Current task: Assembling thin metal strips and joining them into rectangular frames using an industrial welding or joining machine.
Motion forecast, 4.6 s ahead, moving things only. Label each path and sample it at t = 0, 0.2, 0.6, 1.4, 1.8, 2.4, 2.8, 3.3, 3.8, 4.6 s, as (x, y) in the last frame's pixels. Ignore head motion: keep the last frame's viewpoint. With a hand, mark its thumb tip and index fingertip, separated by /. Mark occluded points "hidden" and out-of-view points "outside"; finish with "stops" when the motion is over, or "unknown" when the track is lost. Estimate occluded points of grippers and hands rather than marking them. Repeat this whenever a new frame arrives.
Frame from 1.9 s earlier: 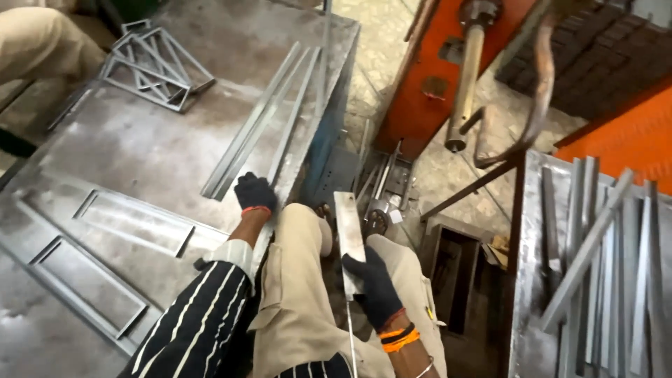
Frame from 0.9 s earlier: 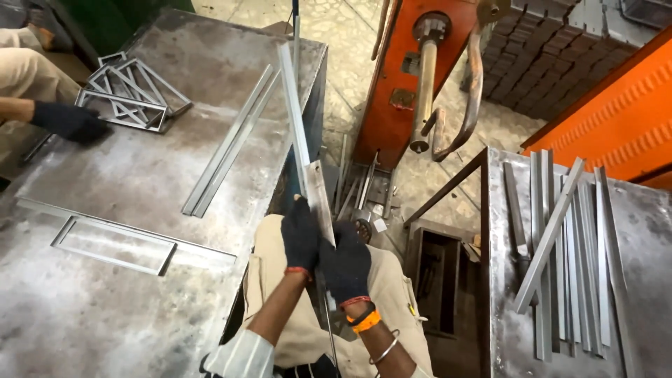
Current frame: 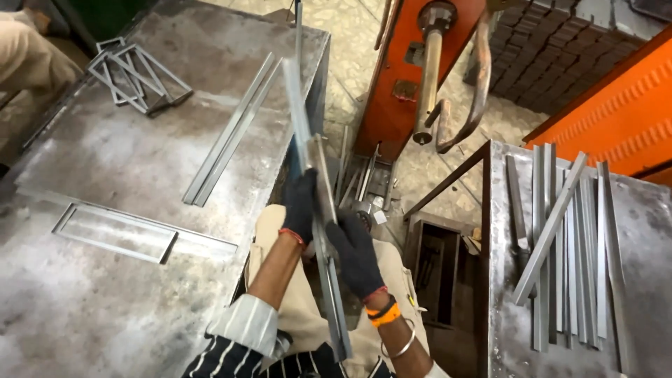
flat metal gauge plate with rod: (326, 189) (299, 192) (288, 215) (321, 211) (325, 210) (335, 206) (373, 197) hidden hidden hidden
long metal angle strip: (317, 210) (294, 213) (285, 236) (317, 229) (320, 231) (333, 217) (367, 219) (460, 245) (466, 204) (476, 170)
rectangular metal frame with rail: (116, 233) (116, 233) (116, 233) (182, 237) (215, 166) (308, 178) (350, 190) (470, 205) (471, 163) (474, 130)
left hand: (310, 172)/(320, 182) (282, 172)/(297, 179) (210, 216)/(178, 209) (195, 217)/(193, 214) (201, 205)/(188, 194) (300, 152)/(294, 148) (331, 160)/(328, 144) (420, 196)/(413, 146) (426, 173)/(421, 124) (428, 149)/(428, 152)
right hand: (333, 229)/(337, 219) (314, 245)/(304, 247) (315, 241)/(295, 274) (340, 238)/(320, 264) (343, 238)/(321, 265) (346, 248)/(334, 261) (375, 250)/(361, 266) (456, 280)/(424, 303) (455, 246)/(425, 267) (469, 208)/(435, 218)

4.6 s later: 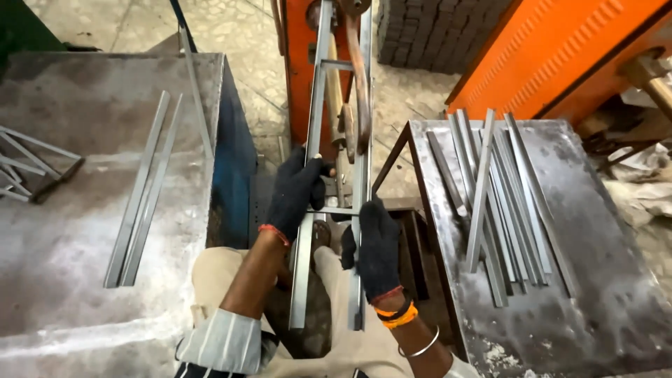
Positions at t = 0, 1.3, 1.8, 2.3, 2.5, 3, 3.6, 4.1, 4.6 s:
flat metal gauge plate with rod: hidden hidden hidden hidden hidden (211, 323) (196, 258) (261, 248) (257, 258)
long metal angle strip: (361, 168) (355, 199) (350, 245) (335, 241) (307, 232) (125, 295) outside outside hidden
rectangular metal frame with rail: (334, 136) (330, 174) (330, 215) (318, 205) (280, 202) (56, 300) outside outside hidden
long metal angle strip: (153, 191) (153, 191) (153, 191) (153, 191) (153, 191) (153, 191) (153, 191) (160, 171) (180, 172)
left hand: (319, 157)/(321, 159) (313, 194)/(315, 175) (300, 231)/(305, 219) (287, 222)/(295, 205) (266, 221)/(266, 196) (86, 303)/(75, 308) (99, 307)/(79, 301) (200, 245)/(168, 249) (212, 245)/(187, 238)
right hand: (368, 205)/(344, 223) (361, 246)/(352, 233) (344, 290)/(339, 265) (327, 273)/(318, 265) (308, 256)/(294, 229) (240, 340)/(232, 336) (208, 287)/(199, 260) (265, 271)/(261, 254) (260, 278)/(256, 265)

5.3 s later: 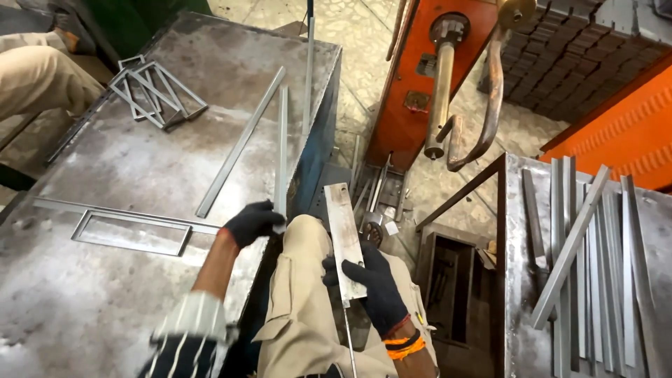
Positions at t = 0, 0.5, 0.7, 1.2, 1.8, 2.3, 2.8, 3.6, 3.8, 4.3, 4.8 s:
flat metal gauge plate with rod: (345, 242) (331, 218) (336, 204) (391, 165) (338, 196) (302, 229) (322, 226) (338, 214) (343, 212) (372, 209) hidden
long metal angle strip: (281, 160) (302, 167) (320, 164) (377, 166) (330, 216) (301, 250) (320, 249) (334, 239) (337, 239) (365, 230) (439, 250)
rectangular metal frame with rail: (132, 232) (132, 232) (132, 232) (132, 232) (132, 232) (132, 232) (175, 257) (272, 174) (308, 176) (349, 203) (432, 216)
left hand: (280, 215)/(284, 212) (305, 191)/(309, 186) (319, 189)/(324, 190) (363, 233)/(364, 233) (321, 177)/(335, 182) (222, 222)/(195, 215) (198, 247)/(200, 237) (257, 137)/(259, 139) (287, 144)/(287, 146) (322, 162)/(327, 159) (402, 211)/(398, 167)
right hand: (346, 263)/(340, 247) (327, 231)/(325, 224) (333, 226)/(344, 227) (382, 189)/(402, 178) (356, 249)/(348, 237) (326, 257)/(307, 290) (347, 251)/(324, 284) (357, 257)/(332, 286) (353, 265)/(330, 290) (378, 259)/(363, 277) (441, 294)/(417, 298)

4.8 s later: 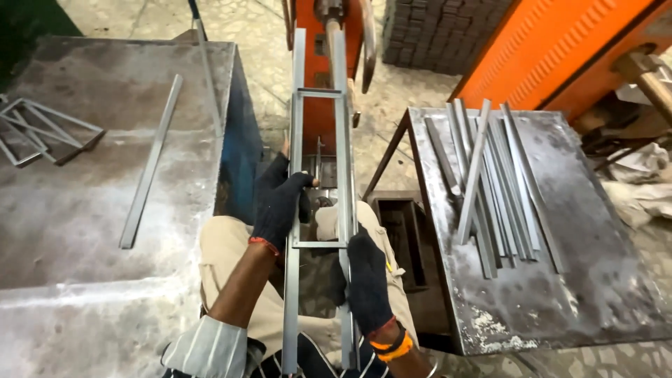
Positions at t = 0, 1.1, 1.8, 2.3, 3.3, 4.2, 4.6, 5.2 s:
flat metal gauge plate with rod: hidden hidden hidden hidden hidden (284, 195) (218, 298) (231, 207)
long metal angle strip: (344, 200) (368, 150) (366, 106) (369, 104) (357, 200) (272, 188) (114, 282) outside
rectangular metal frame with rail: (318, 168) (352, 98) (347, 72) (356, 67) (342, 169) (239, 171) (58, 289) outside
left hand: (305, 175)/(294, 138) (332, 125)/(327, 100) (334, 106)/(336, 109) (342, 98)/(340, 101) (314, 199)/(318, 194) (244, 202)/(244, 195) (88, 294)/(75, 313) (114, 275)/(93, 269)
right hand: (353, 235)/(338, 247) (375, 181)/(352, 200) (374, 130)/(358, 141) (377, 120)/(366, 136) (350, 243)/(343, 223) (283, 225)/(290, 225) (234, 303)/(258, 305) (240, 236)/(230, 220)

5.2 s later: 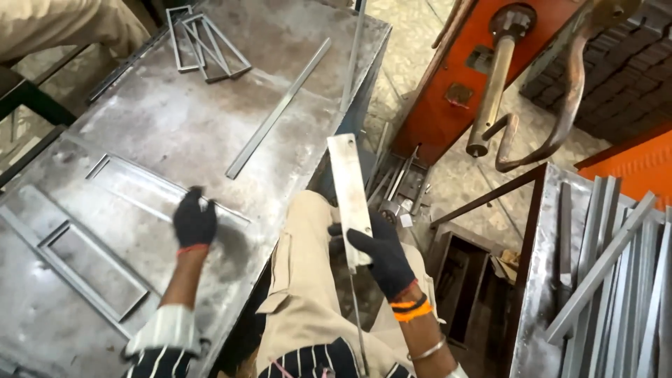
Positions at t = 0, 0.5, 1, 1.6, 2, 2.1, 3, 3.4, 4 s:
flat metal gauge plate with rod: (351, 200) (373, 220) (376, 205) (355, 201) (368, 215) (369, 213) (396, 157) (351, 179) (312, 201)
long metal angle strip: (354, 55) (354, 55) (347, 59) (310, 123) (310, 151) (319, 150) (372, 162) (333, 195) (311, 224)
left hand: (213, 200)/(200, 188) (319, 148)/(322, 133) (340, 129)/(339, 123) (287, 184)/(280, 181) (319, 179)/(319, 181) (333, 176)/(329, 178) (353, 191)/(363, 203) (337, 159)/(347, 165) (234, 193)/(203, 184)
right hand: (350, 233)/(342, 209) (371, 244)/(369, 229) (375, 223)/(374, 211) (356, 225)/(348, 207) (361, 234)/(357, 214) (363, 226)/(359, 216) (389, 185)/(407, 180) (362, 225)/(363, 212) (340, 230)/(313, 261)

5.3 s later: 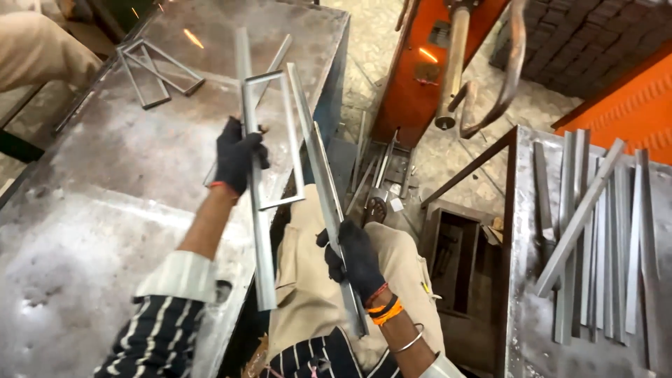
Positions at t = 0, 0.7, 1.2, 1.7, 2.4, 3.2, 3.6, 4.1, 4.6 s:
flat metal gauge plate with rod: (329, 176) (411, 176) hidden hidden hidden hidden hidden hidden hidden
long metal angle strip: (326, 202) (399, 199) (474, 213) (480, 190) (491, 157) (492, 110) (479, 155) (448, 223) (443, 215)
rectangular metal frame with rail: (271, 141) (397, 178) (501, 179) (504, 152) (513, 119) (509, 54) (496, 121) (464, 200) (455, 187)
left hand: (261, 137)/(256, 122) (368, 153)/(363, 121) (438, 149)/(439, 103) (449, 138)/(450, 99) (451, 138)/(453, 139) (457, 91)/(454, 94) (442, 135)/(442, 140) (407, 205)/(411, 211) (403, 197)/(408, 196)
right hand: (350, 219)/(324, 244) (413, 238)/(393, 250) (488, 247)/(441, 258) (481, 236)/(444, 250) (490, 189)/(460, 195) (501, 130)/(479, 149) (481, 198)/(462, 202) (430, 267)/(425, 244) (429, 252)/(421, 237)

